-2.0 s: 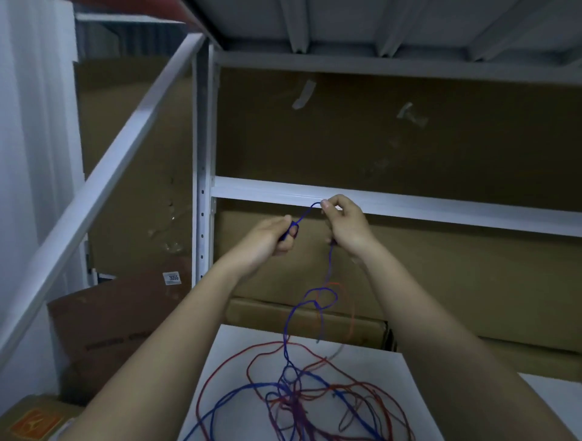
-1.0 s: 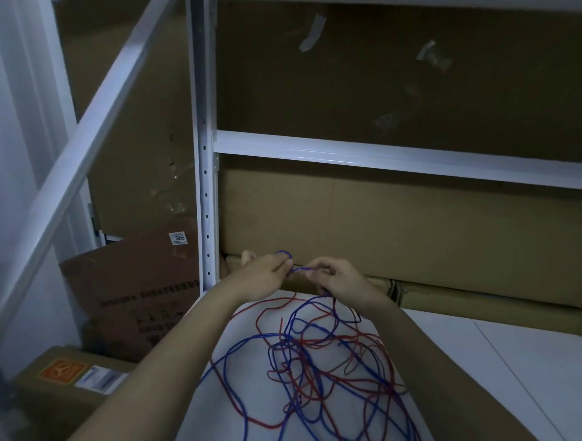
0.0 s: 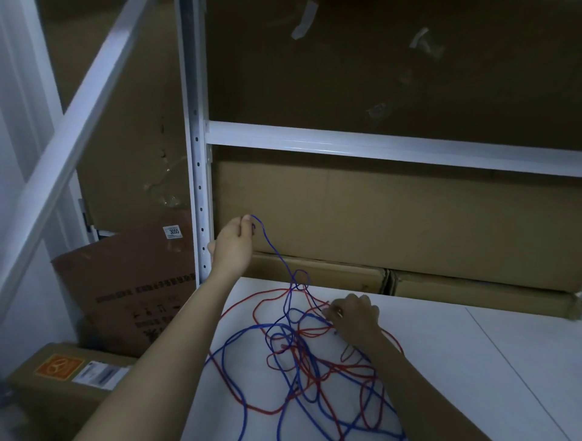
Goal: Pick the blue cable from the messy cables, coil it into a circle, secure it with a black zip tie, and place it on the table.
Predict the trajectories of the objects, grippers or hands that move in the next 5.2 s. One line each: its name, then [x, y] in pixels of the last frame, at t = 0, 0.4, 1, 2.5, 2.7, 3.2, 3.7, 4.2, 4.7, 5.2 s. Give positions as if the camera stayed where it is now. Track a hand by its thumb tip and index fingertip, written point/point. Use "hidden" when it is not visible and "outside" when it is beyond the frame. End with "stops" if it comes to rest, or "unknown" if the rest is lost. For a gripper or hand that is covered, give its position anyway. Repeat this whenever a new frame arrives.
thin blue cable: [261, 227] [263, 229] [274, 216] [278, 256] [270, 252] [266, 249] [268, 256] [254, 266] [242, 271] [232, 272]
left hand: [241, 213]/[250, 234] [242, 218]/[252, 239] [260, 212]/[266, 231] [273, 248]/[266, 270] [258, 238]/[261, 259] [248, 235]/[248, 261] [251, 241]/[253, 267] [233, 255]/[238, 275] [213, 262]/[219, 284] [202, 259]/[209, 281]
right hand: [325, 304]/[328, 309] [331, 303]/[332, 309] [302, 238]/[293, 243] [308, 296]/[309, 288] [313, 304]/[312, 293] [340, 288]/[337, 293] [352, 304]/[349, 311] [362, 288]/[353, 288] [375, 287]/[362, 287] [374, 285]/[369, 281]

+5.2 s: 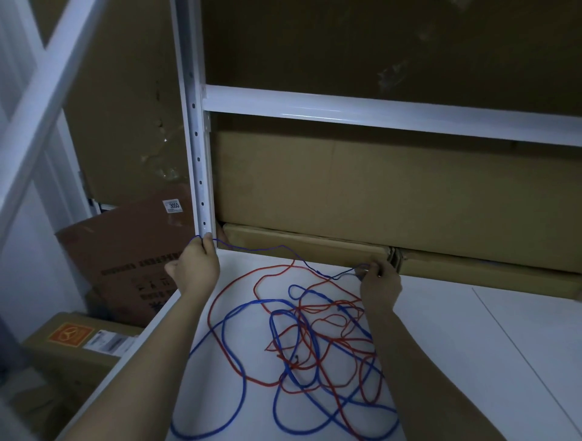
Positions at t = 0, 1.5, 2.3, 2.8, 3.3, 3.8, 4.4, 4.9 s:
thin blue cable: [232, 246] [268, 225] [279, 235] [275, 253] [299, 269] [262, 239] [263, 243] [286, 242]
left hand: [200, 233]/[207, 256] [272, 225]/[284, 242] [271, 219]/[285, 237] [276, 258]/[275, 268] [305, 269]/[293, 294] [254, 221]/[258, 247] [254, 230]/[261, 253] [277, 220]/[283, 243]
right hand: [378, 263]/[373, 259] [283, 278]/[273, 275] [292, 266]/[285, 274] [304, 275]/[301, 281] [312, 253]/[316, 261] [304, 297]/[301, 293] [346, 234]/[336, 241] [283, 266]/[275, 271]

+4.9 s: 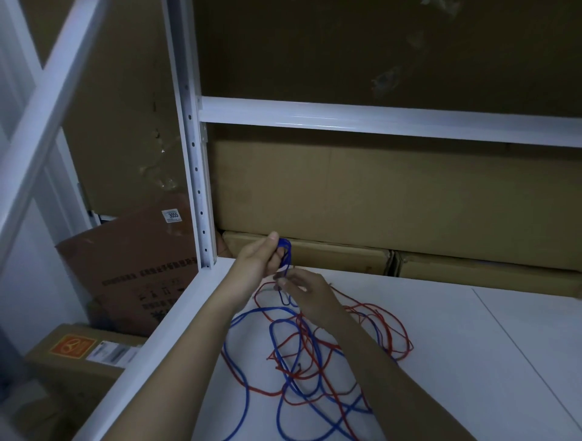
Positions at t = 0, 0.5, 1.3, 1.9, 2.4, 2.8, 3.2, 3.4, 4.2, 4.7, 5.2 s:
thin blue cable: [285, 252] [270, 244] [284, 272] [280, 275] [268, 264] [280, 288] [283, 288] [284, 286] [298, 278] [316, 274] [305, 277]
left hand: [275, 231]/[281, 254] [265, 233]/[283, 240] [279, 263]/[286, 284] [274, 260]/[279, 279] [266, 255]/[285, 255] [284, 273]/[291, 293] [276, 276]/[282, 295] [277, 274]/[284, 291] [279, 267]/[289, 278] [272, 266]/[288, 281] [292, 264]/[310, 273]
right hand: [282, 276]/[274, 281] [284, 299]/[279, 289] [300, 266]/[291, 271] [310, 263]/[306, 262] [286, 316]/[283, 305] [295, 272]/[291, 271] [295, 280]/[287, 281] [297, 282]/[287, 278] [313, 269]/[308, 265] [330, 264]/[324, 263] [320, 268]/[314, 265]

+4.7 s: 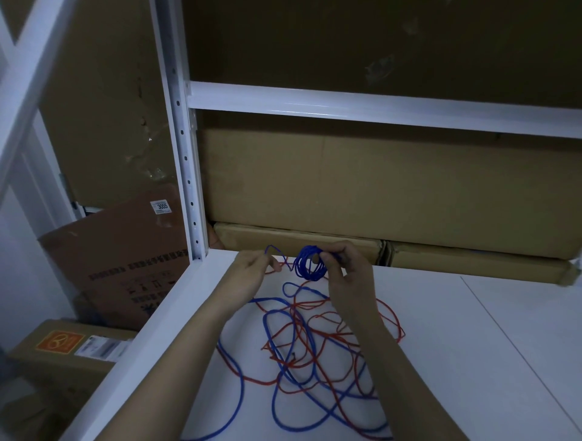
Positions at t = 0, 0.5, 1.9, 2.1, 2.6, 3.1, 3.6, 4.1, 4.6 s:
thin blue cable: [310, 263] [300, 266] outside outside outside outside outside outside outside
left hand: [266, 255]/[282, 270] [286, 253]/[304, 262] outside outside outside outside outside outside outside
right hand: [325, 253]/[318, 251] [315, 256]/[309, 253] outside outside outside outside outside outside outside

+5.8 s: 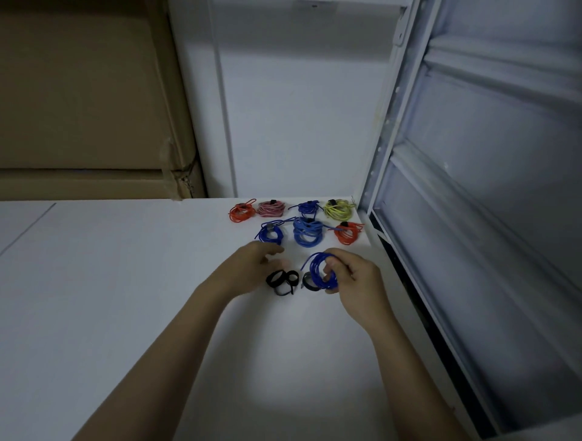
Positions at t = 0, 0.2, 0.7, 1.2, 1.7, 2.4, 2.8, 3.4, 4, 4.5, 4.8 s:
thin blue cable: [323, 271] [316, 267] [282, 260] [258, 275] [236, 267] [228, 263] [223, 259] [224, 252] [226, 252] [231, 252] [235, 252]
black strap tie: [276, 278] [276, 278] [258, 256] [234, 244] [212, 239] [224, 237] [222, 242] [223, 237] [222, 231] [231, 232] [235, 232]
left hand: [285, 259]/[283, 246] [267, 264]/[276, 258] [256, 249]/[261, 245] [228, 227]/[228, 227] [206, 222]/[207, 221] [221, 241]/[207, 216] [214, 238]/[222, 221] [215, 231]/[223, 216] [214, 230]/[227, 216] [224, 227]/[237, 215] [227, 225]/[241, 214]
right hand: [331, 260]/[322, 254] [323, 256]/[314, 252] [282, 245]/[269, 243] [256, 259]/[240, 257] [241, 253]/[231, 247] [235, 241]/[232, 221] [236, 241]/[226, 215] [238, 238]/[235, 237] [232, 235]/[227, 232] [250, 233]/[239, 231] [252, 235]/[243, 226]

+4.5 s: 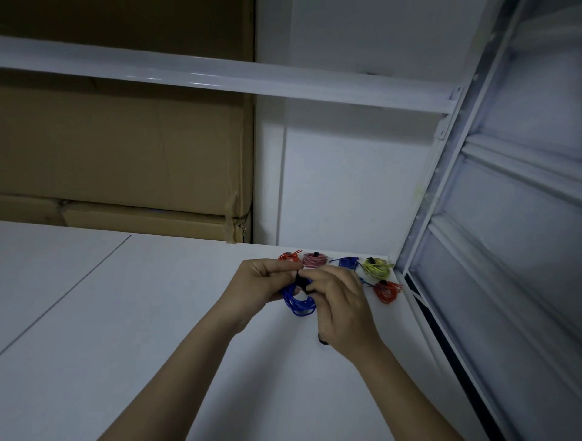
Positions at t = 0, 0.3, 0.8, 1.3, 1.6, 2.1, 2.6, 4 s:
thin blue cable: [299, 299] [303, 299] [307, 298] [311, 292] [316, 303] [322, 302] [326, 297] [327, 309]
black strap tie: [303, 282] [307, 282] [312, 278] [317, 272] [323, 268] [328, 272] [329, 281] [325, 296]
left hand: [292, 276]/[305, 266] [295, 275]/[309, 266] [301, 280]/[309, 265] [309, 272]/[317, 267] [313, 278]/[326, 277] [321, 281]/[319, 264] [319, 286]/[338, 270] [331, 308]/[324, 297]
right hand: [318, 284]/[310, 281] [320, 286]/[315, 278] [323, 282]/[314, 267] [325, 267]/[317, 265] [322, 256]/[326, 262] [327, 260]/[330, 266] [332, 270]/[335, 252] [329, 289]/[325, 307]

